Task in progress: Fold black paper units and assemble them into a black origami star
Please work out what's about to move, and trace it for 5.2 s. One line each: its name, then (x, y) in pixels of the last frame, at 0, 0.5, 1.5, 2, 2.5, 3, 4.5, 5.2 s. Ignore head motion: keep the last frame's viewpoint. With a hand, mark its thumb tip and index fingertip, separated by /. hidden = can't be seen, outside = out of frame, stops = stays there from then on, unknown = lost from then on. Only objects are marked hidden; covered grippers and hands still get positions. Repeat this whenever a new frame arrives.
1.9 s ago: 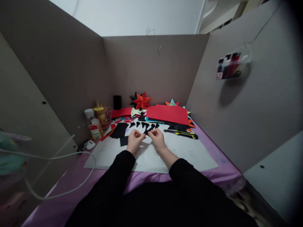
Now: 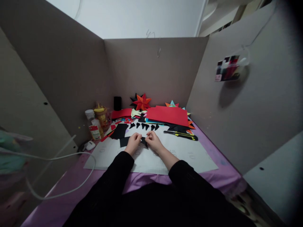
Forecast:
folded black paper unit: (144, 141) (145, 143) (143, 139) (142, 137) (145, 136) (146, 137) (144, 135) (145, 137)
left hand: (142, 135)/(141, 139) (145, 137)/(142, 141) (143, 135)/(142, 140) (140, 133)/(140, 136) (144, 136)/(145, 133) (144, 137)/(143, 131) (141, 134)/(140, 133) (144, 136)/(145, 135)

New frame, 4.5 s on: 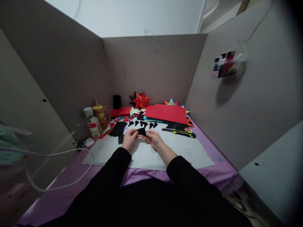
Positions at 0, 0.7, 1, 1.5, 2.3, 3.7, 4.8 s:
folded black paper unit: (142, 132) (142, 134) (143, 135) (144, 136) (145, 137) (144, 133) (142, 133)
left hand: (139, 131)/(138, 131) (141, 133)/(143, 132) (142, 133)/(144, 133) (143, 135)/(145, 135) (144, 137)/(144, 137) (142, 135)/(142, 133) (142, 135)/(143, 133)

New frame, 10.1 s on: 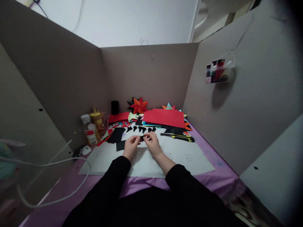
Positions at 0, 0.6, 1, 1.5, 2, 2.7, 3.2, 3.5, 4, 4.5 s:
right hand: (145, 137)/(144, 136) (143, 139)/(143, 139) (141, 141)/(139, 138) (142, 141)/(141, 141) (144, 139)/(144, 141) (145, 139)/(145, 141) (148, 136)/(148, 138) (146, 138)/(145, 140) (144, 140)/(144, 142) (144, 139)/(143, 140)

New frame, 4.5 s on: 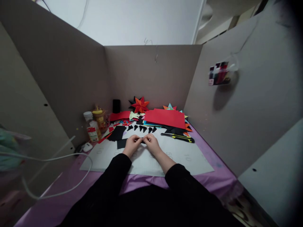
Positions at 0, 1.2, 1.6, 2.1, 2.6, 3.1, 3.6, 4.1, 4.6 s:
folded black paper unit: (143, 141) (161, 130) stops
black paper square: (122, 144) (122, 144) (122, 144) (124, 142) (133, 145) (141, 138) (143, 140) (146, 140) (146, 140)
left hand: (142, 139)/(141, 141) (141, 141)/(142, 144) (123, 138)/(124, 141) (123, 145)/(117, 143) (129, 145)/(127, 146) (140, 143)/(138, 142) (141, 144)/(140, 140) (144, 144)/(144, 145) (143, 143)/(143, 145)
right hand: (144, 138)/(144, 139) (161, 129)/(161, 129) (162, 125)/(162, 125) (145, 148)/(143, 150) (147, 147)/(144, 146) (148, 142)/(145, 141) (148, 143)/(146, 141) (147, 141)/(147, 141) (148, 140)/(149, 141)

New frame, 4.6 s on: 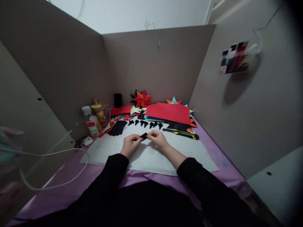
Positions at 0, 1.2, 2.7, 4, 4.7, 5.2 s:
black paper square: (144, 136) (143, 141) (145, 137) (145, 143) (142, 148) (137, 140)
left hand: (142, 138)/(142, 140) (143, 140)/(140, 139) (144, 139)/(143, 143) (145, 143)/(142, 145) (143, 139)/(142, 142) (135, 134)/(133, 138)
right hand: (147, 136)/(148, 136) (146, 138)/(145, 137) (145, 137)/(148, 140) (148, 135)/(148, 138) (142, 143)/(144, 147) (143, 141)/(145, 144)

